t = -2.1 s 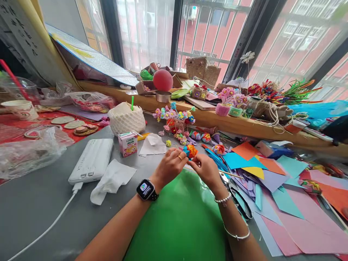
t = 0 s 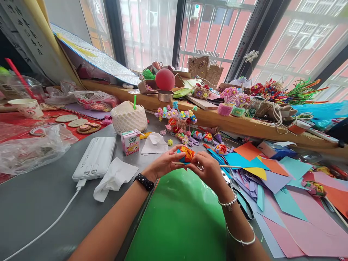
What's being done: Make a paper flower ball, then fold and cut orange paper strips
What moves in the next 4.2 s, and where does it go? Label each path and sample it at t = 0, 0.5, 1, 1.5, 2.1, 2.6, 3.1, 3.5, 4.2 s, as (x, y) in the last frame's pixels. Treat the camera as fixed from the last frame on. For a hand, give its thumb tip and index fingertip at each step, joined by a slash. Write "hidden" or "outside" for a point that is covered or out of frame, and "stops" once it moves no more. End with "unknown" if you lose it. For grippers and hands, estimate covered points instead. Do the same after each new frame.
multicolored paper flower ball: (186, 154) (187, 156) (187, 157) (182, 148) (187, 154) stops
thin wooden stick: (207, 165) (208, 166) (211, 166) (207, 157) (206, 154) (203, 155) (198, 156) (200, 156) (203, 157)
left hand: (186, 155)/(186, 148) (185, 156)/(186, 148) (185, 156)/(186, 148) (182, 148)/(182, 138) (185, 159)/(189, 143) (188, 167)/(191, 144) (188, 168)/(191, 144) (189, 168)/(190, 147) (189, 168)/(188, 149)
right hand: (186, 165)/(192, 168) (185, 166)/(193, 168) (184, 166)/(193, 169) (192, 159)/(198, 158) (189, 162)/(194, 146) (191, 161)/(193, 146) (191, 163)/(191, 146) (192, 162)/(192, 149) (192, 161)/(192, 151)

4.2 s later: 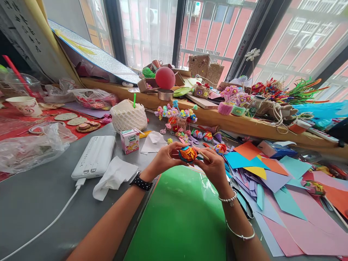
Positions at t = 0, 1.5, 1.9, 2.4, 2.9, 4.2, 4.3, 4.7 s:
multicolored paper flower ball: (188, 154) (187, 149) (192, 142) (190, 144) (189, 148) (194, 178) stops
thin wooden stick: (203, 156) (211, 153) (212, 153) (204, 156) (197, 158) (204, 158) stops
left hand: (189, 167)/(188, 148) (188, 157)/(188, 145) (189, 155)/(183, 135) (190, 159)/(195, 154) (188, 155)/(190, 154) (191, 161)/(192, 166) (193, 167)/(192, 165) (193, 167)/(191, 166)
right hand: (192, 160)/(192, 150) (199, 156)/(197, 152) (202, 150)/(202, 155) (198, 151)/(198, 157) (193, 154)/(193, 161) (192, 166)/(197, 167) stops

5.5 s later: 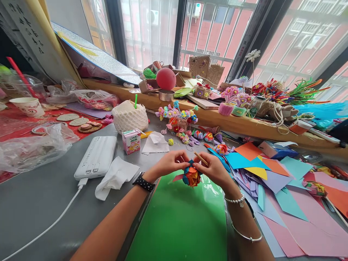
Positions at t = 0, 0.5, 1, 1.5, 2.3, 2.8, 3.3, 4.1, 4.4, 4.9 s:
multicolored paper flower ball: (191, 175) (190, 172) (190, 172) (191, 171) (194, 162) (195, 163) (194, 163) (192, 155) (190, 155) (187, 154)
thin wooden stick: (202, 159) (201, 156) (200, 156) (200, 156) (210, 153) (211, 153) (207, 153) (208, 153) (206, 153) (201, 154)
left hand: (191, 166)/(189, 165) (189, 163)/(188, 163) (188, 163)/(188, 163) (188, 163)/(191, 162) (189, 155)/(187, 148) (195, 165)/(195, 160) (195, 164)/(194, 161) (197, 167)/(195, 145) (197, 165)/(193, 145) (197, 164)/(190, 145)
right hand: (194, 165)/(195, 165) (193, 163)/(194, 164) (195, 164)/(193, 165) (196, 164)/(193, 165) (200, 156)/(199, 156) (200, 156)/(196, 152) (199, 157)/(195, 156) (204, 153)/(197, 146) (203, 155)/(193, 147) (201, 157)/(190, 146)

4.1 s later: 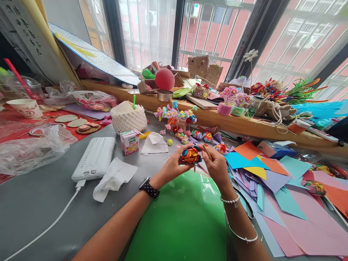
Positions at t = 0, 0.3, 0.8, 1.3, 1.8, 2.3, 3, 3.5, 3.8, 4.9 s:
multicolored paper flower ball: (191, 155) (189, 155) (186, 155) (185, 152) (184, 153) (184, 152) (182, 153) (183, 153) (186, 152) (188, 150)
thin wooden stick: (207, 153) (204, 153) (200, 154) (199, 154) (198, 154) (199, 154) (196, 155) (211, 152) (210, 153) (203, 160)
left hand: (195, 167)/(193, 146) (196, 165)/(192, 146) (196, 164)/(188, 145) (194, 159)/(187, 146) (194, 160)/(188, 147) (193, 158)/(187, 146) (192, 159)/(187, 146) (191, 163)/(187, 142) (190, 160)/(185, 142) (189, 156)/(188, 143)
right hand: (202, 153)/(196, 146) (202, 155)/(192, 147) (199, 157)/(189, 146) (199, 157)/(188, 146) (198, 159)/(186, 150) (200, 158)/(188, 146) (197, 159)/(186, 163) (200, 154)/(197, 145) (200, 153)/(198, 154) (197, 159)/(197, 154)

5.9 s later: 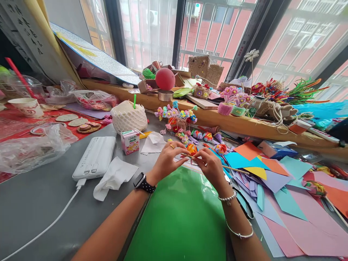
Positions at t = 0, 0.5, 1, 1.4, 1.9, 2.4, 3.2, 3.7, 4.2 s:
thin wooden stick: (214, 165) (216, 166) (215, 166) (217, 170) (217, 170) (209, 165) (207, 164) stops
left hand: (188, 158)/(189, 153) (187, 158)/(190, 159) (187, 160)/(188, 161) (186, 159)/(187, 161) (186, 158)/(187, 160) (172, 139)/(177, 137) (183, 148)/(187, 143) stops
right hand: (194, 158)/(194, 160) (191, 160)/(190, 161) (190, 160)/(189, 163) (189, 159)/(190, 162) (188, 159)/(194, 165) (190, 163)/(197, 167) (189, 164)/(197, 166) stops

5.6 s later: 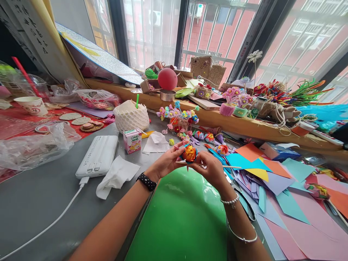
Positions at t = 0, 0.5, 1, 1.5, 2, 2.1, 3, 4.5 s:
multicolored paper flower ball: (189, 154) (189, 153) (195, 150) (191, 155) (190, 155) (190, 153) (183, 150) (193, 170)
thin wooden stick: (209, 165) (205, 157) (209, 155) (204, 156) (203, 157) (204, 155) (200, 158) (208, 157)
left hand: (186, 149)/(188, 142) (184, 147)/(185, 138) (191, 155)/(188, 139) (192, 165)/(192, 147) (190, 166)/(192, 147) (191, 167)/(190, 143) (188, 154)/(184, 149) (195, 161)/(193, 161)
right hand: (189, 164)/(198, 166) (191, 163)/(196, 147) (194, 158)/(201, 149) (193, 162)/(197, 144) (193, 162)/(194, 153) (193, 161)/(195, 152) (195, 158)/(194, 156) (196, 158)/(195, 160)

